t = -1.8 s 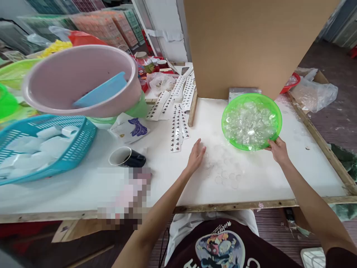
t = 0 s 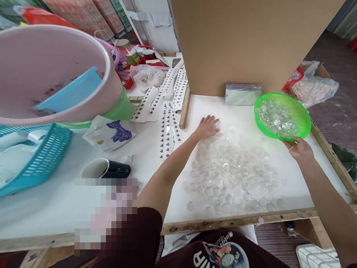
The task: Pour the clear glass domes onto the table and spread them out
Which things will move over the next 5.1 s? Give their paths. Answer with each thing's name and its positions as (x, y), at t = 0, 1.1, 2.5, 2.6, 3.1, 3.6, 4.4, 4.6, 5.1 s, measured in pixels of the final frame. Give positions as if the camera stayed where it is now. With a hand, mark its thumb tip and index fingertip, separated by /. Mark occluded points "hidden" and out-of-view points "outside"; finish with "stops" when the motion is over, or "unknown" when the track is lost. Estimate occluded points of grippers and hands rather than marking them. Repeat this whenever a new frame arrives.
green plastic basket: (282, 117) (264, 126) stops
left hand: (220, 130)/(219, 120) (208, 184)/(208, 164) (178, 179)/(183, 174) (179, 177)/(184, 173) (190, 171)/(194, 167) (181, 177)/(186, 174) (180, 189)/(180, 182) (176, 185)/(176, 177) (162, 187)/(166, 179)
right hand: (290, 139)/(294, 134) (231, 179)/(229, 161) (221, 168)/(218, 163) (223, 166)/(221, 161) (199, 177)/(194, 174) (196, 177)/(191, 174) (188, 185)/(187, 179) (191, 184)/(190, 180) (175, 177)/(172, 178)

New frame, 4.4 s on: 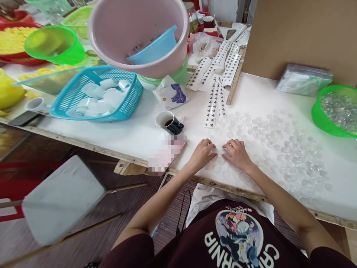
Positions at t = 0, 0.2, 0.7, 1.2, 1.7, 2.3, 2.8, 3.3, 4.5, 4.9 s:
left hand: (215, 154)/(216, 149) (213, 150)/(214, 143) (202, 147)/(206, 143) (202, 144)/(206, 141) (204, 149)/(206, 150) (198, 150)/(199, 146) (199, 150)/(200, 146) (201, 144)/(203, 139) (212, 159)/(215, 155) (211, 158)/(216, 153)
right hand: (222, 153)/(222, 148) (226, 153)/(225, 150) (213, 143)/(210, 144) (222, 139)/(220, 136) (214, 142)/(212, 144) (217, 151)/(214, 152) (220, 159)/(217, 160) (225, 156)/(222, 158) (222, 158)/(221, 157) (220, 163)/(219, 162)

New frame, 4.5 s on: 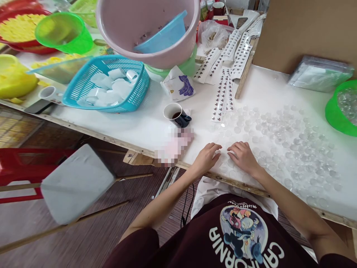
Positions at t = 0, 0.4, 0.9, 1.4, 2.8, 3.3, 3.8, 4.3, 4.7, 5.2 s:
left hand: (218, 153)/(221, 149) (217, 152)/(222, 148) (200, 154)/(202, 149) (204, 148)/(205, 142) (201, 155)/(203, 150) (212, 163)/(213, 159) (213, 162)/(215, 160) (212, 159)/(213, 160) (217, 166)/(217, 162) (210, 157)/(216, 159)
right hand: (228, 153)/(227, 152) (226, 157)/(225, 156) (225, 155)/(221, 154) (227, 159)/(224, 158) (229, 158)/(227, 156) (221, 169)/(222, 170) (246, 151)/(243, 151) (250, 145)/(246, 141) (247, 152)/(245, 150) (251, 152)/(247, 149)

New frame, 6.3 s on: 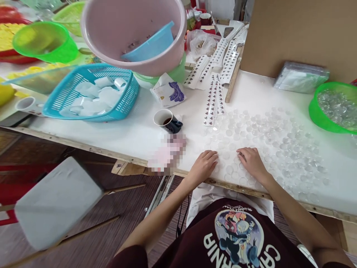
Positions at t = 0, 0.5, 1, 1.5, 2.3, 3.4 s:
left hand: (216, 162)/(221, 159) (223, 153)/(227, 147) (214, 123)/(218, 123) (216, 125)/(218, 122) (210, 121)/(215, 120) (216, 119)/(219, 120)
right hand: (239, 154)/(235, 154) (239, 137)/(235, 132) (241, 143)/(240, 140) (235, 128)/(232, 127) (221, 120)/(218, 118) (227, 125)/(224, 123)

